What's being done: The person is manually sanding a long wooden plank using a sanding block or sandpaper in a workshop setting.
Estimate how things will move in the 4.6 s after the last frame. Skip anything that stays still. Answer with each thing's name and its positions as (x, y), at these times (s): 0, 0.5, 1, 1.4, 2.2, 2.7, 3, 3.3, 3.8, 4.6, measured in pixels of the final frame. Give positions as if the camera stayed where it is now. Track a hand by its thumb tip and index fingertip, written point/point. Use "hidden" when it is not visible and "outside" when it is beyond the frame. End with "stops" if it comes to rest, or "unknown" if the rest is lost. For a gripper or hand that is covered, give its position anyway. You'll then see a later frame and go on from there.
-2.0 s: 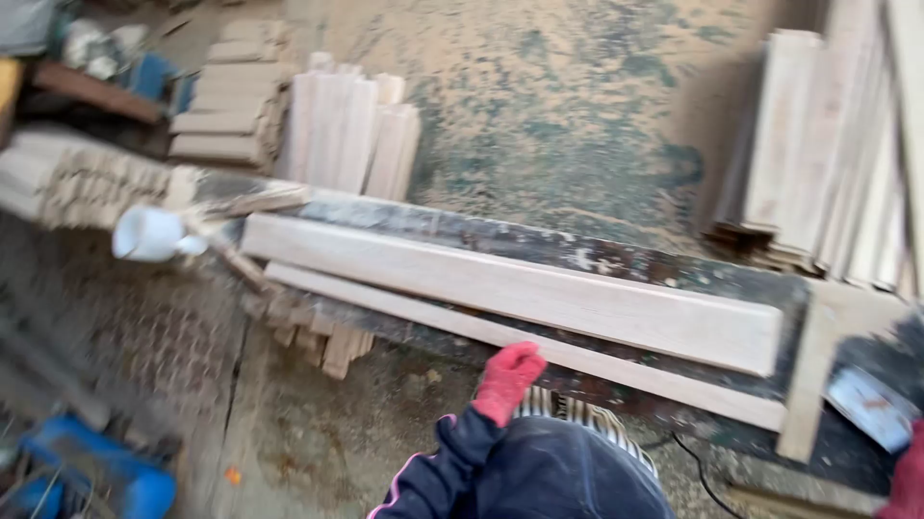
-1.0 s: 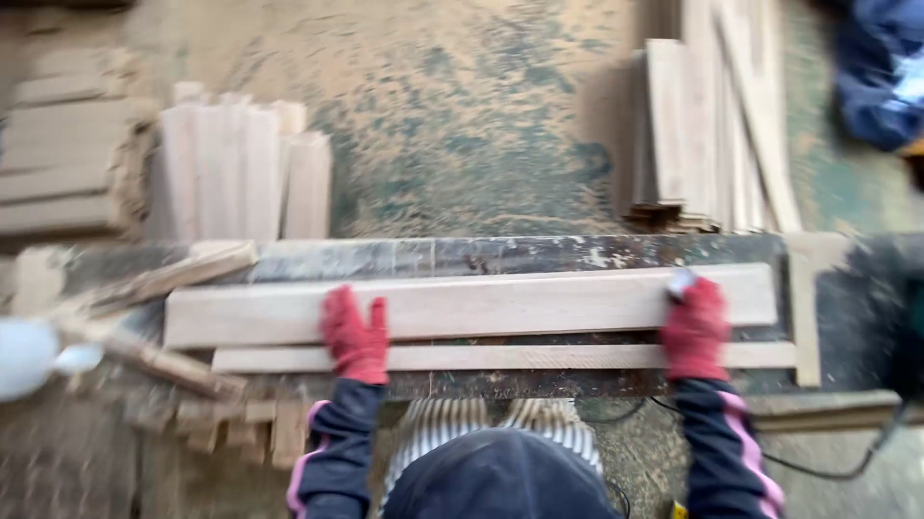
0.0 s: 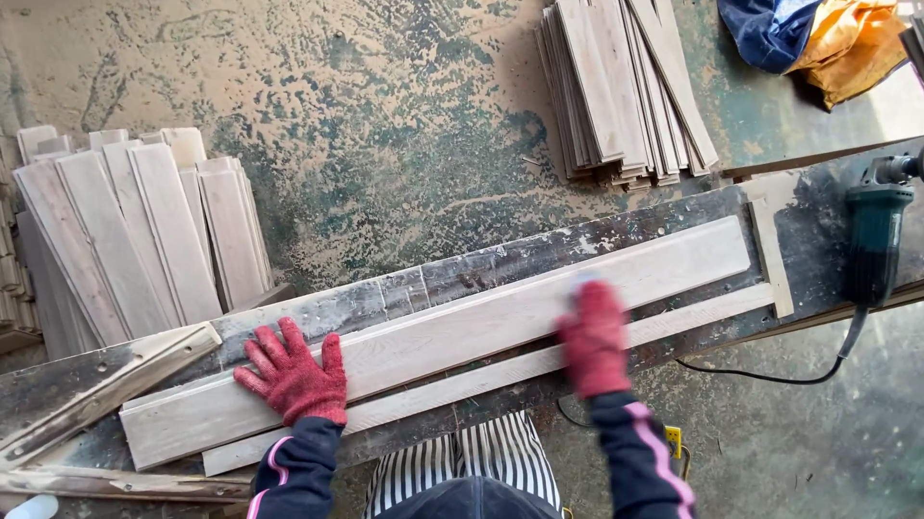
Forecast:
wide long pale wooden plank: (445, 339) (454, 338) (458, 338) (457, 332) (466, 331) (471, 329) (470, 328) (469, 327) (462, 328) (454, 327)
small blue-gray sandpaper piece: (586, 284) (503, 302) (441, 320) (450, 304) (644, 266) (600, 285) (413, 338) (600, 270) (511, 294) (457, 342)
right hand: (568, 321)/(571, 297) (498, 341)/(503, 298) (433, 368)/(445, 312) (421, 358)/(441, 304) (586, 294)/(620, 266) (551, 316)/(586, 281) (388, 405)/(397, 349) (544, 309)/(573, 281) (475, 335)/(486, 308) (420, 401)/(436, 354)

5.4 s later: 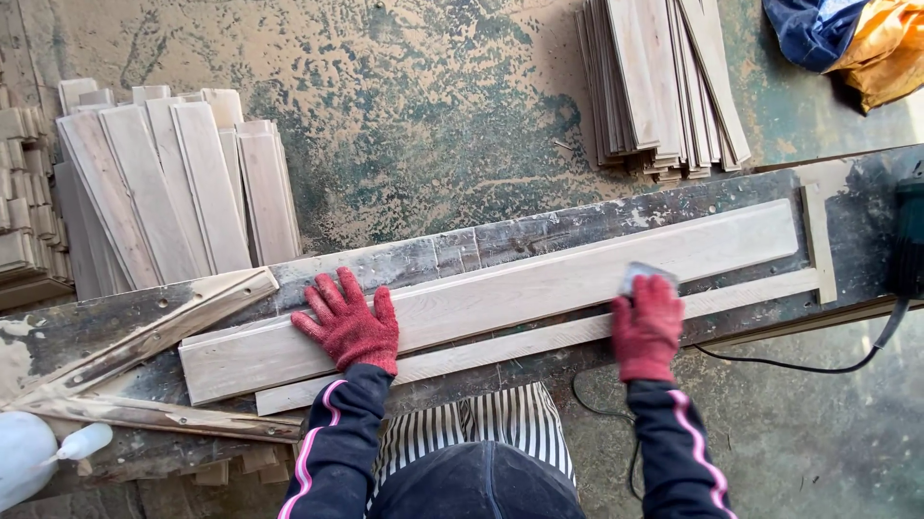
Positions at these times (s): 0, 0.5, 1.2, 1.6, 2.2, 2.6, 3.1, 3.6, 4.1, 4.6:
wide long pale wooden plank: (494, 298) (513, 300) (502, 321) (509, 314) (510, 317) (515, 317) (516, 315) (524, 313) (528, 316) (516, 316)
small blue-gray sandpaper piece: (648, 280) (595, 295) (775, 240) (670, 276) (665, 274) (668, 267) (786, 238) (725, 267) (757, 261) (748, 270)
left hand: (385, 289)/(342, 273) (389, 291)/(341, 272) (527, 314)/(536, 283) (534, 319)/(545, 279) (551, 320)/(548, 278) (567, 333)/(555, 275) stops
right hand: (601, 303)/(623, 279) (574, 329)/(581, 296) (730, 258)/(743, 240) (651, 312)/(664, 276) (657, 299)/(658, 274) (629, 303)/(653, 267) (760, 246)/(774, 235) (712, 279)/(713, 267) (732, 266)/(745, 260) (734, 275)/(737, 270)

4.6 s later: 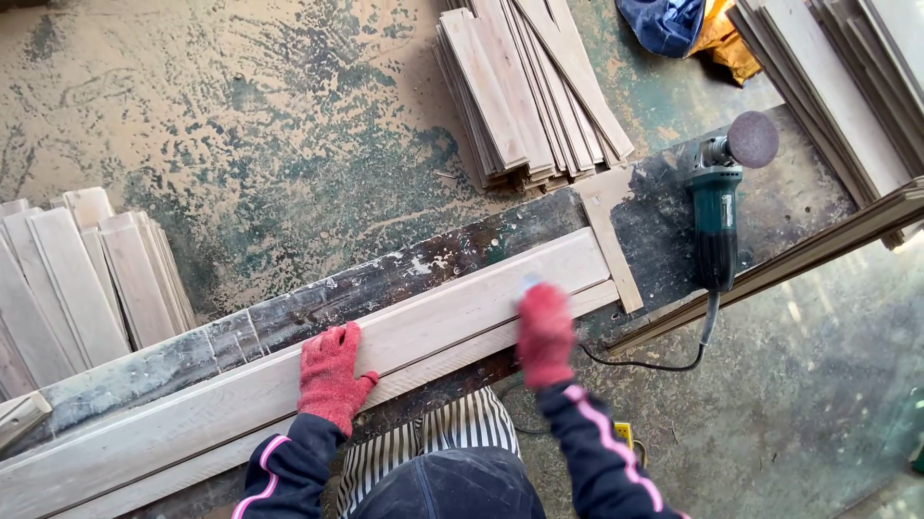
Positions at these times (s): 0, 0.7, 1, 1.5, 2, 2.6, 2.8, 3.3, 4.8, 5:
wide long pale wooden plank: (303, 379) (311, 377) (323, 369) (319, 371) (307, 374) (298, 382) stops
small blue-gray sandpaper piece: (531, 290) (434, 326) (570, 257) (453, 289) (364, 343) (436, 314) (564, 236) (470, 283) (384, 361) (528, 292)
left hand: (376, 378)/(353, 324) (373, 386)/(345, 330) (291, 433)/(238, 415) (310, 454)/(238, 417) (306, 452)/(240, 415) (290, 451)/(236, 418) (289, 451)/(234, 418) (289, 451)/(235, 417) (286, 453)/(229, 423) (286, 453)/(229, 423)
right hand: (519, 297)/(521, 291) (440, 338)/(435, 324) (550, 271)/(552, 271) (446, 309)/(441, 299) (374, 364)/(366, 345) (440, 323)/(435, 314) (548, 247)/(548, 251) (463, 296)/(460, 296) (398, 375)/(380, 365) (511, 315)/(508, 304)

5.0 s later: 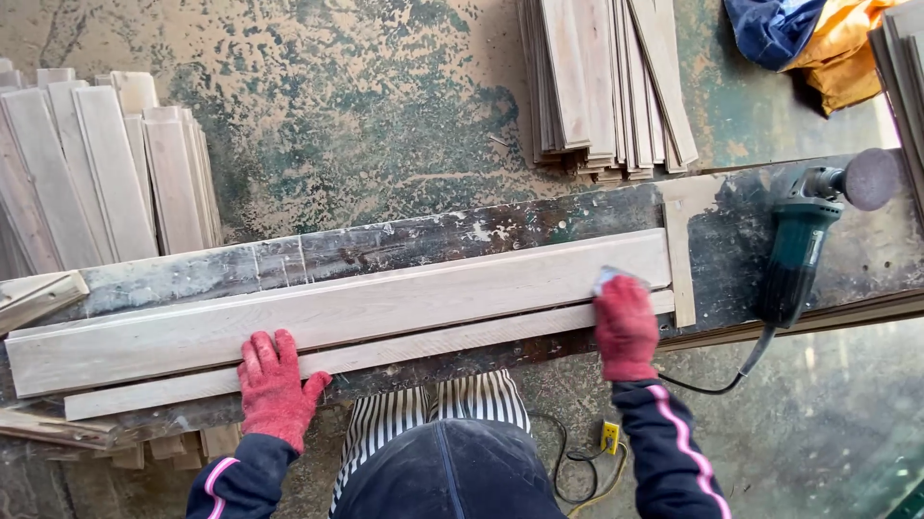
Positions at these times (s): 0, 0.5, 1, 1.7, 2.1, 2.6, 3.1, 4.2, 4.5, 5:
small blue-gray sandpaper piece: (615, 280) (641, 268) (633, 260) (664, 237) (666, 230) (582, 268) (513, 281) (432, 300) (584, 277) (368, 325)
right hand: (589, 298)/(591, 287) (618, 282)/(622, 274) (616, 264)/(618, 265) (652, 251)/(657, 251) (654, 243)/(657, 249) (572, 281)/(581, 263) (512, 301)/(510, 280) (434, 334)/(433, 296) (560, 318)/(563, 286) (386, 372)/(370, 341)

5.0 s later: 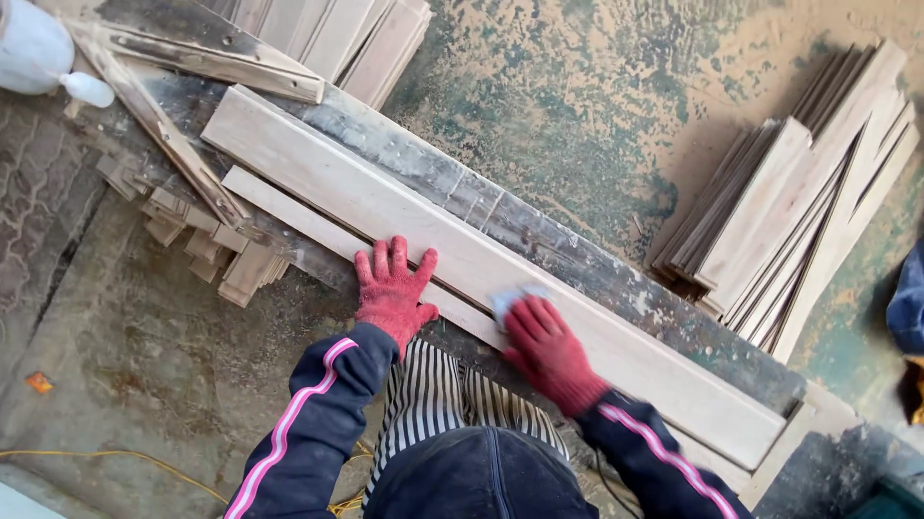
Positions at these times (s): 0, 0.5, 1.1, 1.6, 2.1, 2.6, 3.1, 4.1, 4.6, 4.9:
wide long pale wooden plank: (484, 277) (480, 277) (475, 263) (467, 256) (470, 251) (470, 253) (490, 268) (486, 266) (483, 275) (440, 265)
small blue-gray sandpaper piece: (515, 301) (460, 274) (482, 272) (497, 284) (616, 336) (664, 349) (584, 289) (631, 347) (750, 418) (640, 363)
left hand: (435, 310)/(428, 252) (437, 315)/(428, 254) (439, 318)/(429, 252) (436, 315)/(426, 251) (432, 310)/(434, 249) (430, 314)/(428, 253) (434, 314)/(431, 252) (428, 308)/(427, 247) (454, 266)/(437, 231) (485, 274)/(482, 234)
right hand: (501, 351)/(508, 316) (441, 326)/(448, 285) (467, 324)/(473, 287) (477, 335)/(488, 293) (572, 376)/(589, 333) (617, 376)/(639, 350) (549, 328)/(573, 297) (575, 370)/(598, 344) (694, 410)/(723, 405) (581, 347)/(612, 347)

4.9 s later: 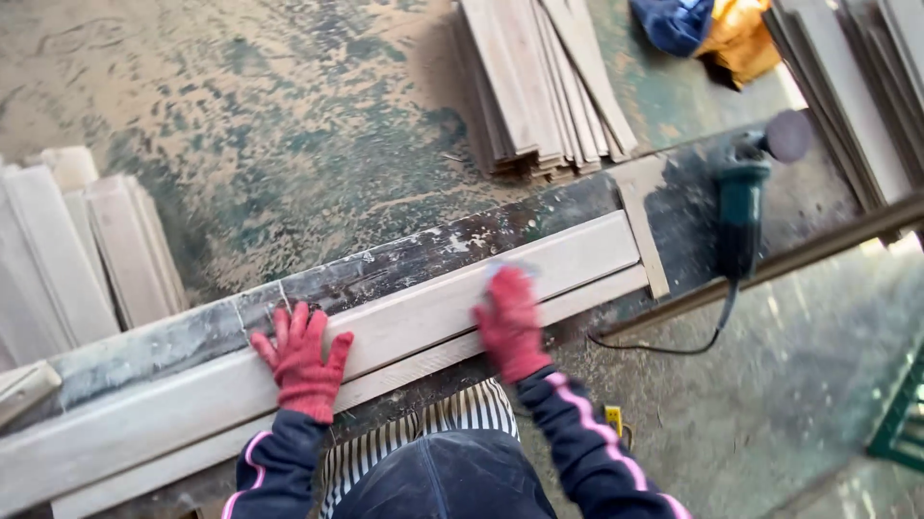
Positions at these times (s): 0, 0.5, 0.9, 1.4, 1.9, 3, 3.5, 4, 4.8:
wide long pale wooden plank: (318, 366) (354, 342) (352, 346) (352, 346) (349, 350) stops
small blue-gray sandpaper piece: (510, 271) (576, 261) (460, 283) (367, 334) (429, 333) (515, 297) (435, 324) (391, 323) (534, 267)
left hand: (354, 335)/(323, 310) (273, 327)/(212, 301) (267, 332)/(213, 303) (268, 332)/(216, 306) (272, 332)/(219, 306) stops
right hand: (468, 304)/(484, 281) (549, 281)/(568, 262) (447, 309)/(450, 294) (365, 367)/(360, 336) (425, 353)/(428, 324) (484, 315)/(487, 305) (430, 339)/(427, 339) (390, 347)/(389, 331) (507, 292)/(513, 276)

